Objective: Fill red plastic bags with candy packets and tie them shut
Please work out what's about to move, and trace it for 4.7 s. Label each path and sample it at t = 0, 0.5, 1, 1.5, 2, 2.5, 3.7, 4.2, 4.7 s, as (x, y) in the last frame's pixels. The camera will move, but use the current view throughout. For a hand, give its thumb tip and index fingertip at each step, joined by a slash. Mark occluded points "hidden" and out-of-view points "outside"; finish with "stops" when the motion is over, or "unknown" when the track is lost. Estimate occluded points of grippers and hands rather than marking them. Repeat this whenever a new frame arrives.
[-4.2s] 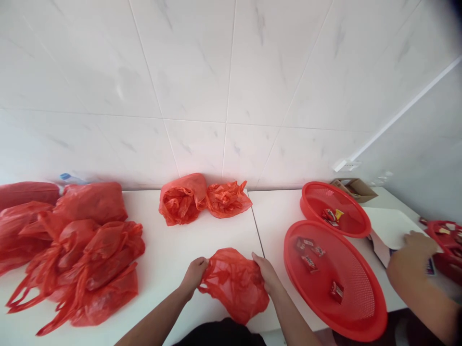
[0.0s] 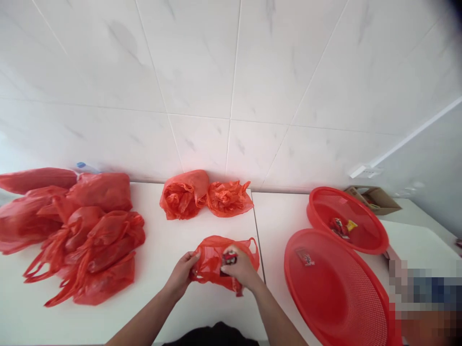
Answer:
red plastic bag: (220, 261) (223, 259) (222, 260) (218, 259) (219, 259) (213, 262) (192, 278) (199, 284) (197, 282)
handful of red candy packets: (230, 259) (219, 257) (219, 257) (219, 257) (219, 257) (219, 257) hidden hidden hidden
red and silver candy packet: (305, 257) (305, 253) (305, 250) (226, 256) hidden hidden hidden hidden hidden
left hand: (202, 253)/(198, 261) (203, 257)/(203, 249) (201, 264)/(198, 250) (199, 265)/(198, 251) (196, 271)/(198, 257) (185, 258)/(186, 242) (179, 259)/(194, 238) (195, 275)/(201, 276) (195, 261)/(200, 266)

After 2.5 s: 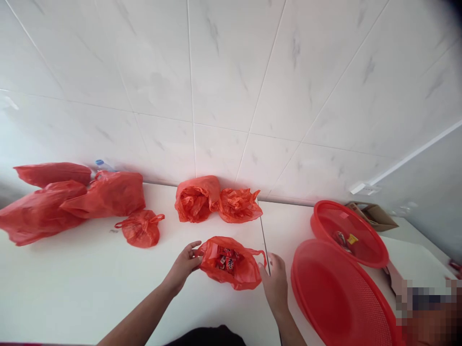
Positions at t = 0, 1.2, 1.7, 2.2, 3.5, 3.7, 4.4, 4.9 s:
red plastic bag: (230, 263) (216, 275) (223, 282) (217, 281) (223, 279) (205, 289) (118, 250) hidden
left hand: (204, 258)/(202, 243) (206, 256)/(219, 238) (218, 273)/(224, 274) (215, 261)/(219, 267) (211, 291)/(214, 257) (206, 283)/(214, 278) (163, 260)/(165, 243) (201, 264)/(199, 245)
right hand: (261, 264)/(266, 254) (219, 264)/(217, 251) (225, 248)/(215, 259) (224, 266)/(217, 259) (234, 273)/(238, 257) (221, 288)/(224, 272) (247, 227)/(246, 219) (235, 239)/(231, 221)

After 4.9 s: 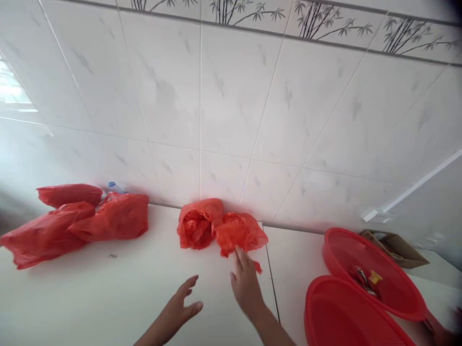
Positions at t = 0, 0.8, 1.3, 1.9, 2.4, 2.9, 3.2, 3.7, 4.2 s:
red plastic bag with a loose handle strip: (235, 236) (218, 283) (222, 293) (241, 319) (235, 309) (219, 304) (225, 329) (231, 323) (235, 314)
left hand: (200, 300)/(199, 276) (210, 282)/(212, 276) (194, 283)/(193, 281) (227, 319)/(229, 309) (208, 280)/(206, 287) (179, 291)/(179, 286) (201, 295)/(196, 307) unknown
right hand: (238, 271)/(234, 249) (249, 289)/(256, 278) (260, 287)/(256, 287) (247, 327)/(245, 323) (272, 287)/(268, 292) (250, 310)/(241, 310) (265, 310)/(257, 313) (281, 314)/(275, 314) unknown

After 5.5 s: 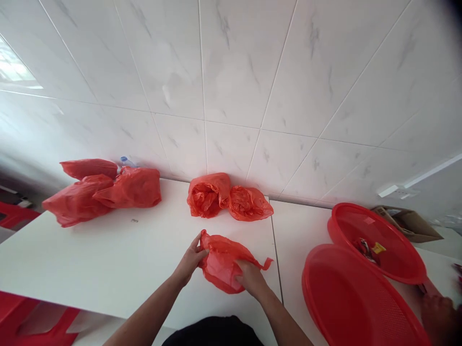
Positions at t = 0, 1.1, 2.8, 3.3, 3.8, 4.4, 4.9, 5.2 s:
red plastic bag with a loose handle strip: (227, 262) (226, 264) (270, 322) (235, 288) (218, 245) (224, 248) (228, 260) (230, 261)
red plastic colander basket: (378, 242) (379, 235) hidden (292, 276) (326, 310) (332, 321) stops
handful of red and yellow candy packets: (365, 248) (365, 248) (365, 248) (365, 248) (365, 248) (295, 289) (304, 285) (293, 276)
left hand: (211, 249)/(204, 231) (216, 240)/(204, 230) unknown

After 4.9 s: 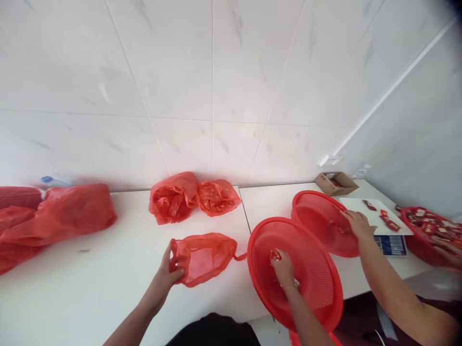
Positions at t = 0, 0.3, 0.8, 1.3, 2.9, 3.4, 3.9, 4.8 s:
handful of red and yellow candy packets: (276, 255) (265, 251) (212, 254) (202, 256) (202, 256) (202, 256) hidden hidden
yellow candy packet: (286, 245) (286, 245) (286, 245) (267, 251) (189, 270) hidden hidden hidden
dark red candy packets: (295, 284) (295, 284) (295, 284) (295, 284) (272, 263) (204, 254) hidden hidden
left hand: (187, 266)/(173, 241) (189, 266)/(179, 238) (200, 266)/(190, 238) (196, 260)/(186, 236) (185, 268)/(179, 241) (183, 269)/(175, 242) (189, 264)/(187, 231) (170, 252)/(172, 236)
right hand: (273, 258)/(272, 249) (262, 251)/(263, 243) (221, 245)/(221, 242) (268, 254)/(268, 249) (276, 256)/(279, 250) (208, 255)/(209, 242) (224, 251)/(227, 243) (261, 235)/(252, 238)

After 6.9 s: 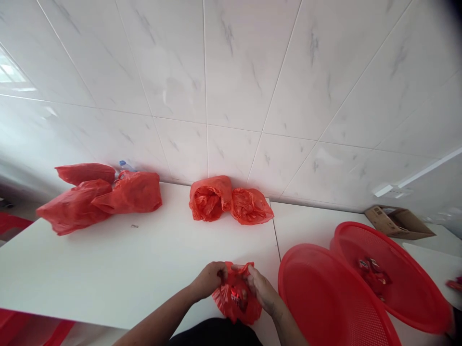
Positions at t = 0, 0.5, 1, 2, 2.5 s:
left hand: (221, 285)/(224, 281) (230, 280)/(231, 269) (229, 297)/(241, 289) (218, 280)/(224, 268) (208, 278)/(212, 270)
right hand: (249, 266)/(234, 270) (241, 271)/(231, 272) (246, 300)/(234, 275) (254, 269)/(252, 264) (259, 273)/(260, 266)

